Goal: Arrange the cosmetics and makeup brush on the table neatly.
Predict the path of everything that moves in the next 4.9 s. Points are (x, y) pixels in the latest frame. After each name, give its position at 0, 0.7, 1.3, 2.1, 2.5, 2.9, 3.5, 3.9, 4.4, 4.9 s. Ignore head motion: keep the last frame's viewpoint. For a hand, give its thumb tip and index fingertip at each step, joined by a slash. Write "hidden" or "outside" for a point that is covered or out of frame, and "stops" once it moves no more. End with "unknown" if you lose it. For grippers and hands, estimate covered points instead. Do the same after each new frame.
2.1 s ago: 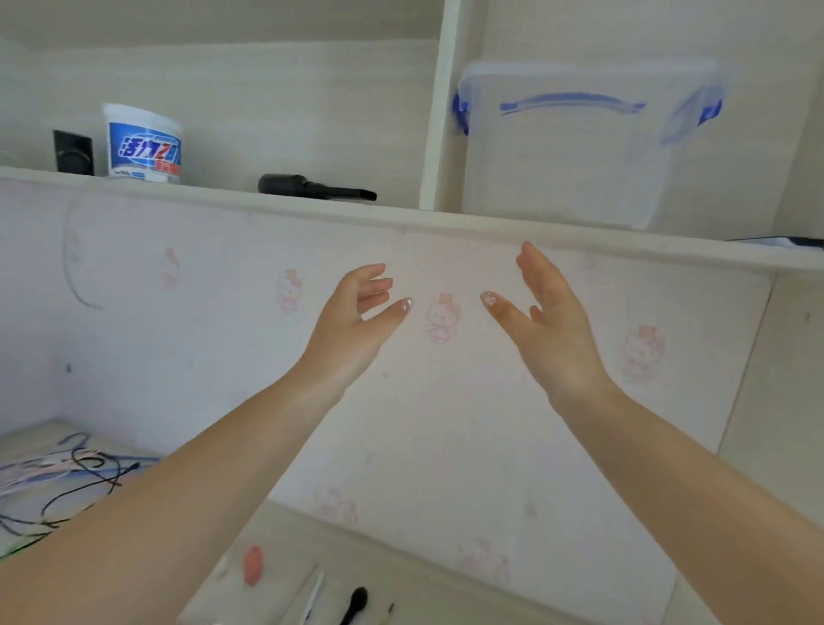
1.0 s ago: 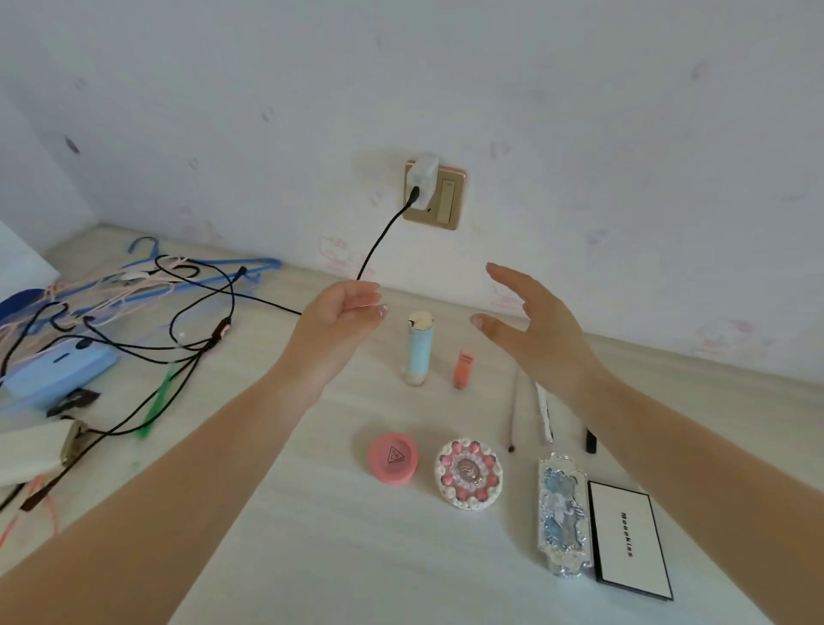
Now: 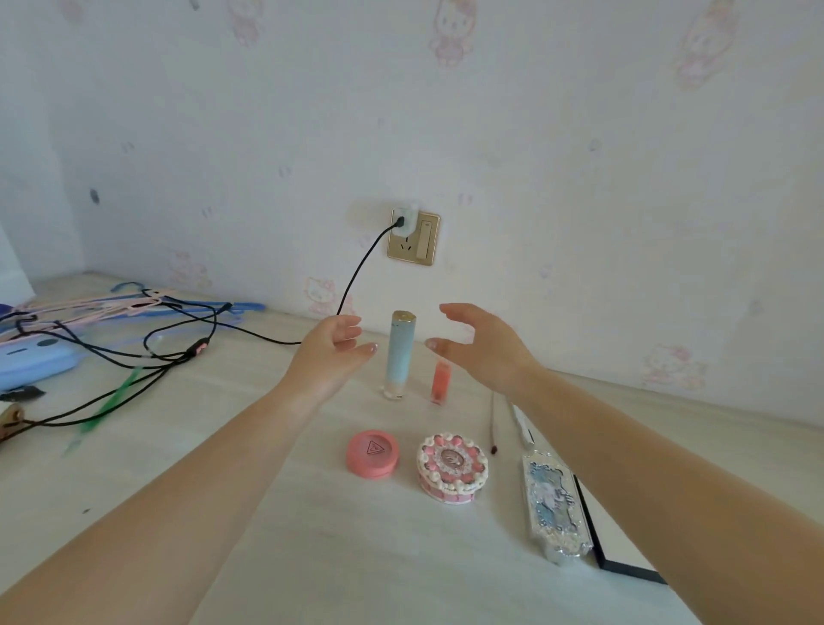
light blue foundation pump bottle: (397, 371) (392, 371) (355, 350) (347, 348) stops
light blue bottle cap with gold top: (403, 330) (399, 328) (397, 297) (377, 372) stops
coral lip gloss bottle: (439, 389) (439, 389) (439, 389) (439, 389) (439, 389) (439, 392) (438, 363) (438, 361) (435, 367) (426, 365)
coral lip gloss cap with applicator: (443, 369) (443, 369) (443, 369) (443, 369) (443, 369) (443, 367) (463, 353) (468, 349) (469, 365) (466, 361)
left hand: (376, 343)/(363, 316) (401, 362)/(398, 342) (364, 352)/(355, 328) (357, 351)/(344, 327) (345, 314)/(328, 292) (439, 380)/(430, 350) (451, 368)/(446, 349) (443, 360)/(447, 355) (446, 373)/(448, 359) (436, 374)/(438, 359)
right hand: (427, 335)/(439, 301) (386, 340)/(400, 321) (391, 309)/(395, 283) (376, 377)/(371, 345) (415, 323)/(413, 307) (438, 368)/(429, 351) (456, 335)/(459, 345) (465, 358)/(459, 351) (457, 333)/(463, 370) (456, 326)/(449, 346)

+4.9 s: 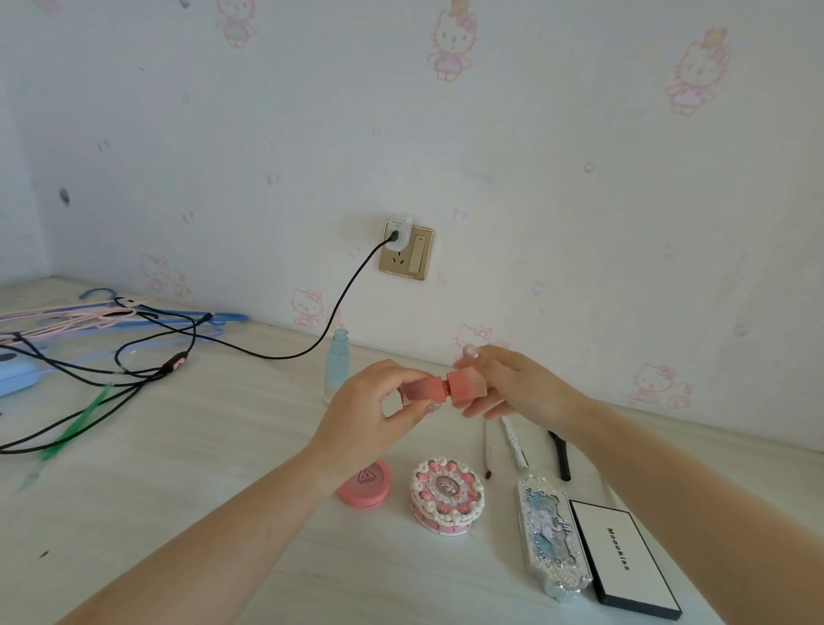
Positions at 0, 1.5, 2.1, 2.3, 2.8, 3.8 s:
coral lip gloss cap with applicator: (466, 385) (466, 388) (443, 405) stops
left hand: (436, 402)/(438, 384) (430, 401)/(425, 393) (424, 398)/(417, 397) (422, 402)/(416, 399) (410, 410)/(394, 379) (490, 435)/(507, 438)
right hand: (457, 350)/(448, 370) (455, 401)/(464, 387) (438, 404)/(443, 397) (438, 409)/(441, 398) (488, 403)/(491, 384) (509, 438)/(513, 433)

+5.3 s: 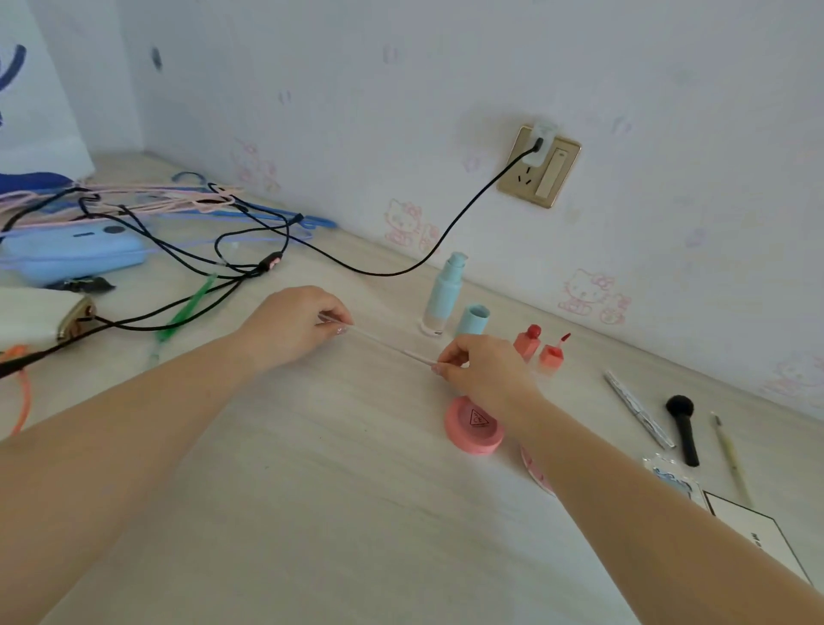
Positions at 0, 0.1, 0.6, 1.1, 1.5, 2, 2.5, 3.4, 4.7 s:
silver makeup pen: (627, 397) (627, 397) (627, 397) (627, 397) (627, 397) (635, 414) (676, 396) (462, 365) (377, 351)
silver makeup pen cap: (659, 434) (659, 434) (659, 434) (659, 434) (659, 434) (660, 429) (760, 429) (513, 391) (423, 367)
left hand: (341, 330)/(346, 325) (347, 330)/(350, 327) (346, 329)/(352, 330) (432, 335)/(439, 317) (622, 398)/(635, 381) (631, 393)/(629, 392) (704, 410)/(681, 395) (478, 379)/(465, 363) (369, 358)/(368, 355)
right hand: (437, 363)/(440, 364) (440, 366)/(440, 367) (445, 369)/(442, 371) (512, 358)/(505, 366) (695, 400)/(678, 386) (651, 425)/(651, 432) (719, 404)/(698, 427) (506, 356)/(495, 407) (411, 370)/(414, 360)

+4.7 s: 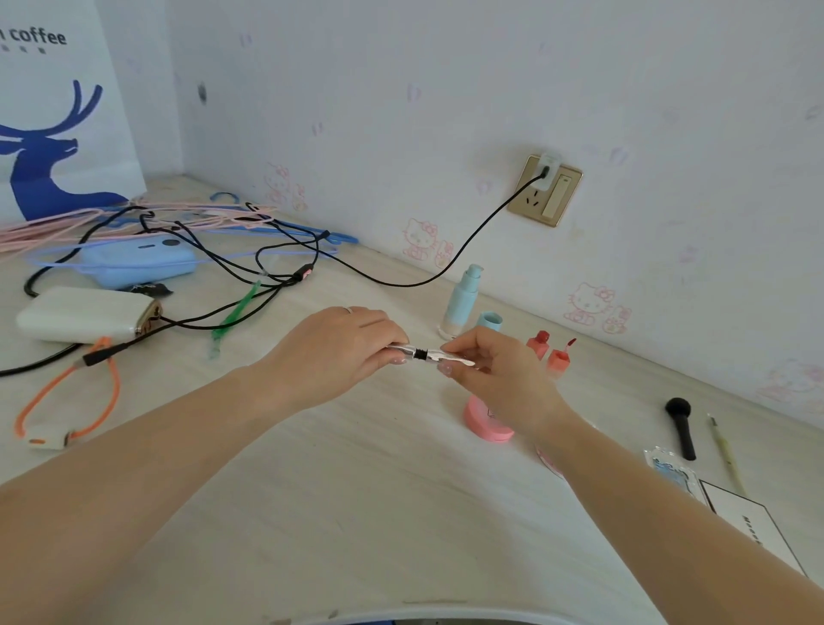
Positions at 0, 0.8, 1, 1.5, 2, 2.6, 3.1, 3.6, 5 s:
silver makeup pen: (404, 350) (380, 346) stops
silver makeup pen cap: (451, 360) (438, 363) (432, 361) stops
black powder brush: (681, 427) (681, 427) (681, 427) (681, 427) (681, 427) (684, 431) (678, 427) (684, 369) (407, 374)
left hand: (405, 351)/(401, 351) (378, 348)/(377, 341) (384, 351)/(385, 343) (382, 358)/(391, 340) (497, 359)/(508, 338) (676, 416)/(704, 406) (680, 426)/(683, 418) (693, 382)/(686, 351) (386, 372)/(396, 360)
right hand: (438, 363)/(443, 354) (438, 365)/(439, 361) (430, 362)/(433, 357) (427, 361)/(430, 357) (514, 376)/(513, 355) (706, 441)/(708, 430) (690, 435)/(678, 428) (682, 395)/(684, 392) (426, 385)/(424, 373)

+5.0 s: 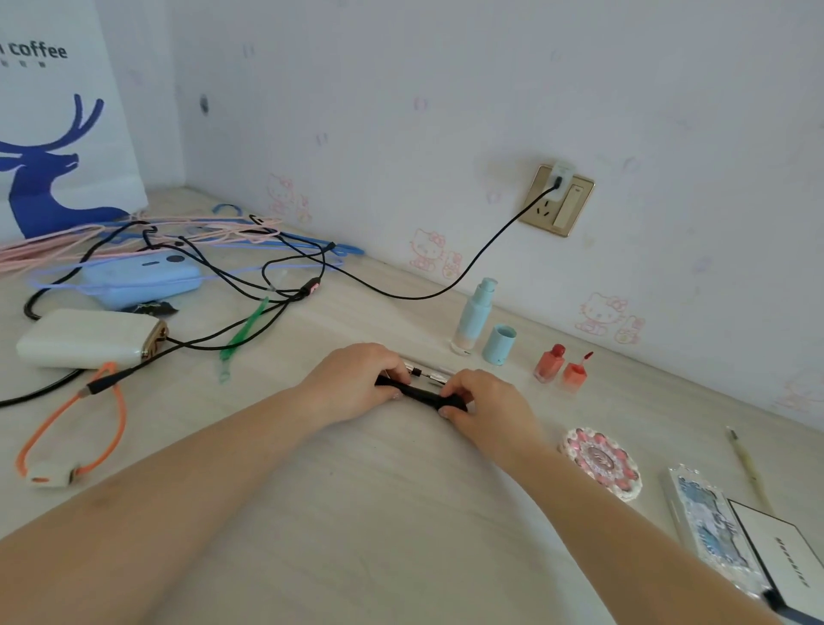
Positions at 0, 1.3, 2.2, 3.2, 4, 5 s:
black powder brush: (422, 394) (398, 390) stops
thin yellow makeup brush: (748, 466) (748, 466) (764, 452) (523, 401) (402, 411) (413, 412)
left hand: (401, 392)/(409, 379) (724, 431)/(739, 423) (754, 438)/(744, 431) (502, 396)/(491, 396) (366, 401)/(386, 336) (474, 418)/(492, 353)
right hand: (442, 405)/(440, 392) (781, 473)/(773, 458) (770, 455)/(767, 453) (542, 404)/(524, 396) (437, 426)/(425, 389) (528, 424)/(520, 377)

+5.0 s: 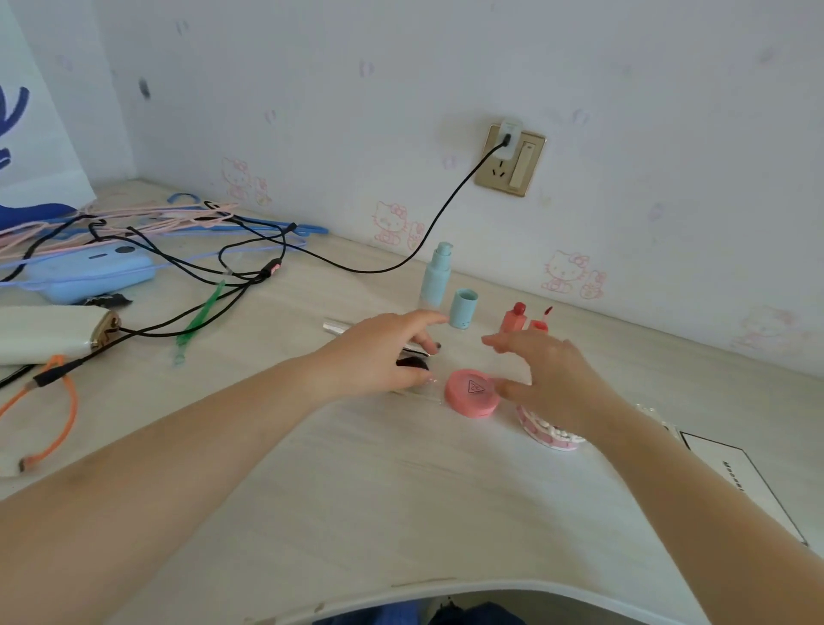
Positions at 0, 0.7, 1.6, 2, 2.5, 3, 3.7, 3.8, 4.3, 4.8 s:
round pink blush compact: (472, 393) (518, 342) (688, 352) (723, 372) (718, 367) (666, 357) (689, 355) (698, 373) stops
pink and white cake-shaped compact: (548, 428) (548, 428) (548, 428) (548, 428) (548, 428) (548, 428) (548, 428) (548, 428) (557, 413) (584, 379)
left hand: (435, 377)/(450, 313) (514, 326)/(507, 308) (620, 322)/(660, 345) (636, 336)/(668, 362) (636, 357)/(618, 339) (604, 335)/(589, 317) (606, 345)/(593, 326) (605, 350)/(594, 331) (556, 449)/(550, 374) (595, 406)/(568, 334)
right hand: (488, 379)/(480, 335) (511, 349)/(504, 329) (632, 335)/(624, 346) (718, 312)/(689, 322) (740, 347)/(722, 352) (670, 356)/(660, 359) (685, 346)/(672, 356) (707, 339)/(697, 345) (576, 437)/(566, 379) (577, 406)/(579, 346)

